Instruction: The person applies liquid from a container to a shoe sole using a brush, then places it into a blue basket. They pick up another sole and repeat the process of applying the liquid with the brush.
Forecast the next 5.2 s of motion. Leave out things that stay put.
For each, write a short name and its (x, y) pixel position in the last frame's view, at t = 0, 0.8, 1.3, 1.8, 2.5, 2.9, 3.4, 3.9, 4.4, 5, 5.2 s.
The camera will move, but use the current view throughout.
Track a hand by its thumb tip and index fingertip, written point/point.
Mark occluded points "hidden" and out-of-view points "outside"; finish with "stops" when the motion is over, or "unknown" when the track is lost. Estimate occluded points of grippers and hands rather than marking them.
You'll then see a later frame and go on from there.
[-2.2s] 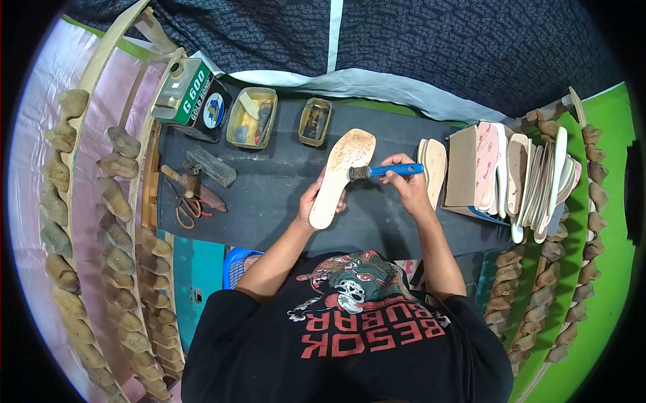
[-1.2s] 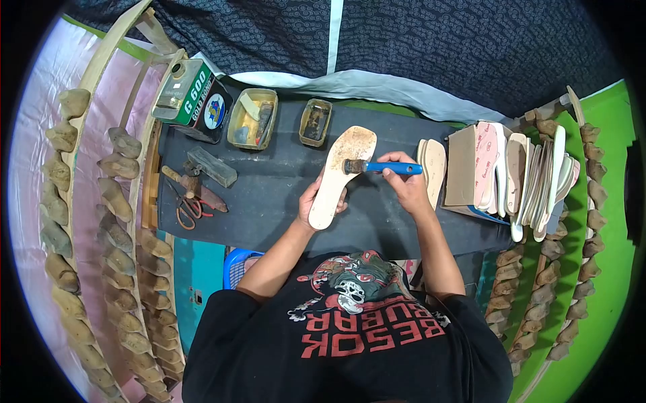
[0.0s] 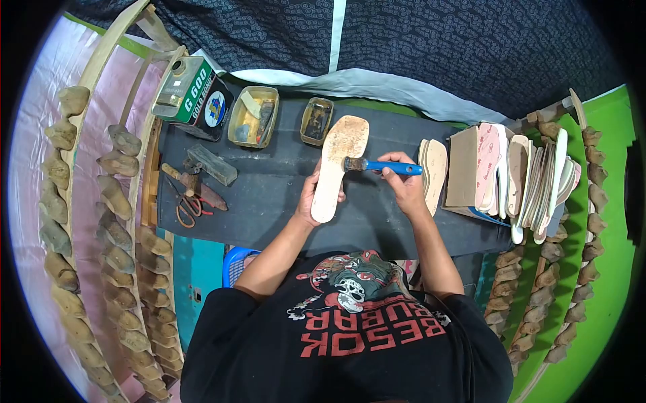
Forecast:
blue-handled brush: (383, 166) (403, 159) (396, 160) (394, 145) (337, 127) (339, 121) (343, 150) (361, 157) (368, 160) (360, 171) (369, 162)
tan shoe sole: (334, 168) (333, 166) (336, 168) (334, 173) (296, 192) (290, 178) (310, 150) (325, 155) (329, 157) (341, 162) (340, 163)
left hand: (316, 171)/(329, 157) (314, 168)/(335, 164) (317, 170)/(339, 166) (314, 174)/(335, 172) (281, 199)/(298, 192) (275, 187)/(290, 178) (292, 158)/(300, 142) (307, 161)/(316, 145) (310, 163)/(320, 146) (320, 169)/(330, 149) (319, 170)/(329, 148)
right hand: (383, 169)/(381, 161) (403, 162)/(402, 154) (399, 161)/(399, 151) (395, 145)/(394, 138) (331, 127)/(334, 124) (335, 121)/(338, 118) (344, 151)/(341, 144) (360, 158)/(359, 152) (368, 162)/(367, 155) (362, 172)/(360, 165) (369, 165)/(367, 158)

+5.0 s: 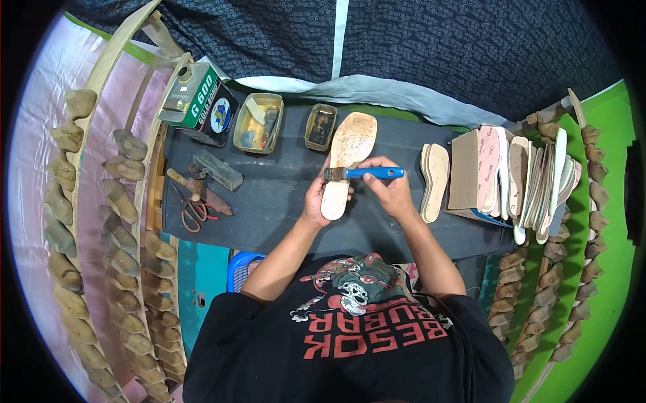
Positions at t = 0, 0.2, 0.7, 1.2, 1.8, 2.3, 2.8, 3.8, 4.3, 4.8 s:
blue-handled brush: (363, 173) (372, 165) (372, 172) (375, 182) (388, 170) (390, 174) (384, 190) (429, 197) (433, 207) (425, 207)
tan shoe sole: (344, 165) (343, 167) (347, 167) (346, 161) (345, 156) (343, 152) (359, 159) (398, 184) (400, 198) (390, 182)
left hand: (324, 172)/(333, 153) (323, 173)/(332, 153) (328, 176)/(338, 156) (328, 167)/(334, 144) (325, 164)/(330, 146) (323, 161)/(333, 146) (338, 175)/(347, 150) (378, 201)/(386, 176) (382, 218)/(386, 193) (371, 205)/(380, 182)
right hand: (365, 175)/(363, 168) (372, 168)/(370, 161) (372, 175)/(370, 167) (376, 184)/(375, 175) (387, 174)/(388, 166) (392, 179)/(393, 169) (384, 194)/(386, 184) (429, 204)/(429, 195) (432, 209)/(431, 201) (425, 212)/(423, 204)

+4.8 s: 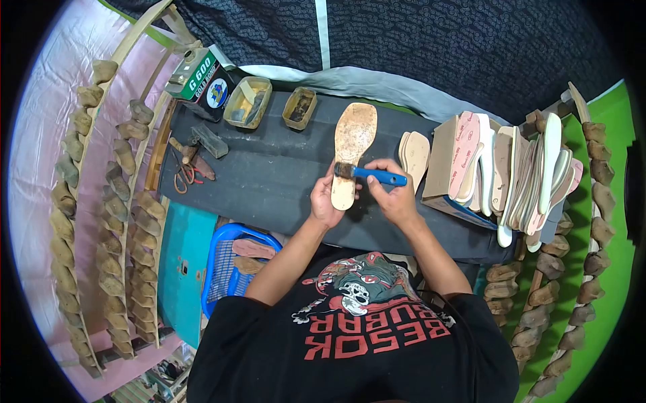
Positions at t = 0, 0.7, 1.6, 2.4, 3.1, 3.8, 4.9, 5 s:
blue-handled brush: (370, 174) (370, 179) (385, 163) (390, 169) (391, 177) (382, 178) (388, 173) (388, 176)
tan shoe sole: (349, 155) (348, 151) (360, 152) (351, 143) (355, 143) (357, 130) (369, 126) (365, 126)
left hand: (326, 175)/(340, 156) (308, 164)/(337, 148) (316, 163)/(350, 151) (310, 156)/(343, 142) (312, 156)/(346, 141) (313, 140)/(351, 130) (350, 142)/(367, 124) (350, 141)/(366, 123)
right hand: (370, 179)/(369, 170) (371, 182)/(370, 174) (385, 167)/(383, 161) (389, 172)/(389, 165) (391, 179)/(389, 173) (383, 179)/(381, 172) (389, 176)/(387, 167) (392, 179)/(390, 170)

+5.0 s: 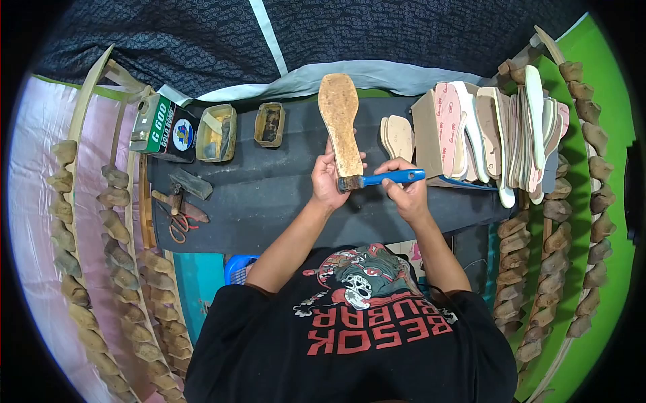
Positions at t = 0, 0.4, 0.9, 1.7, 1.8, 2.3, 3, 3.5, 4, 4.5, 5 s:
blue-handled brush: (381, 178) (379, 181) (375, 183) (380, 181) (382, 175) (374, 177) (425, 161) (388, 181) (344, 213) (294, 238) (261, 251)
tan shoe sole: (342, 131) (345, 130) (345, 129) (346, 130) (347, 132) (346, 137) (351, 138) (352, 164) (311, 208) (260, 227) (233, 255)
left hand: (331, 152)/(342, 127) (331, 155)/(338, 129) (333, 155)/(338, 129) (331, 155)/(342, 132) (331, 156)/(342, 132) (329, 160)/(341, 135) (333, 161)/(344, 134) (352, 187)/(348, 163) (318, 235)/(309, 210) (258, 256)/(255, 231) (237, 275)/(230, 259)
right hand: (385, 181)/(380, 172) (380, 184)/(378, 174) (376, 190)/(374, 179) (380, 186)/(379, 176) (380, 180)/(380, 170) (372, 182)/(371, 173) (423, 157)/(418, 157) (374, 182)/(373, 179) (331, 221)/(330, 217) (280, 244)/(276, 237) (252, 261)/(248, 255)

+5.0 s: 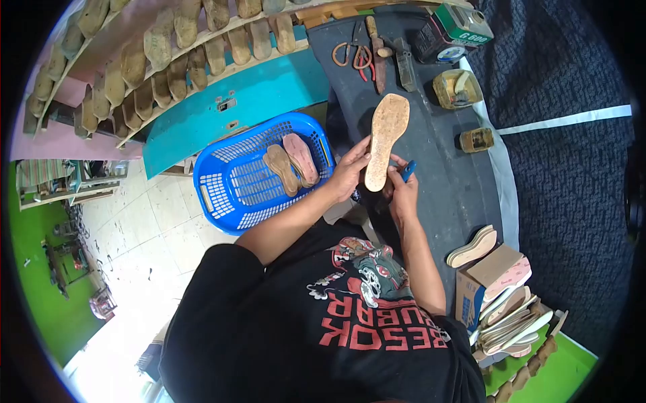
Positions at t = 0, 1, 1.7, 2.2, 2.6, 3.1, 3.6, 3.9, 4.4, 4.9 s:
blue-handled brush: (406, 174) (309, 187) (300, 175) (315, 154) (371, 158) (445, 221) (463, 240) (470, 262) (469, 259) (468, 269)
tan shoe sole: (384, 141) (287, 182) (280, 166) (281, 159) stops
left hand: (373, 155)/(375, 137) (290, 198)/(284, 188) (281, 178)/(275, 177) (286, 171)/(290, 163) (348, 158)/(354, 148) (424, 209)/(429, 203) (460, 223)/(462, 215) (465, 253)/(471, 243) (475, 254)/(480, 246) (479, 254)/(477, 247)
right hand: (390, 167)/(388, 158) (302, 196)/(299, 191) (293, 178)/(292, 179) (305, 158)/(303, 160) (359, 158)/(360, 151) (438, 216)/(439, 213) (457, 238)/(467, 238) (464, 260)/(475, 264) (463, 259)/(473, 263) (466, 265)/(476, 270)

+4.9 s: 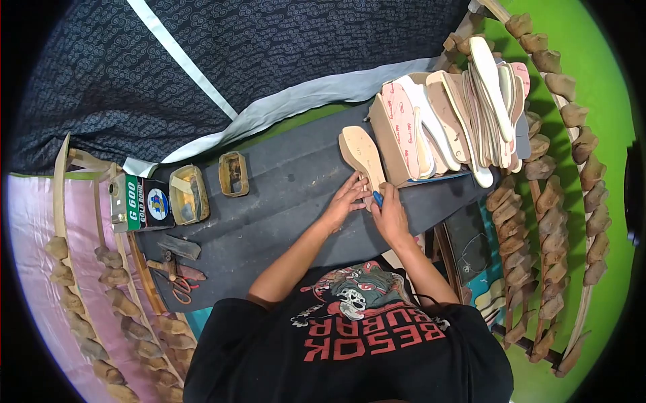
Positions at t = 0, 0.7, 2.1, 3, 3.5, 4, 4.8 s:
blue-handled brush: (378, 200) (346, 202) (236, 177) (273, 168) (300, 167) (296, 172) (316, 178)
tan shoe sole: (369, 165) (309, 203) (268, 229) (289, 215) (314, 213) (306, 208) (320, 203)
left hand: (360, 186)/(358, 172) (298, 209)/(320, 204) (257, 240)/(272, 232) (276, 229)/(289, 216) (305, 227)/(312, 211) (296, 224)/(305, 207) (306, 217)/(312, 196)
right hand: (374, 203)/(383, 186) (337, 203)/(332, 201) (234, 180)/(233, 174) (270, 169)/(272, 165) (297, 171)/(299, 164) (291, 175)/(297, 171) (311, 181)/(318, 177)

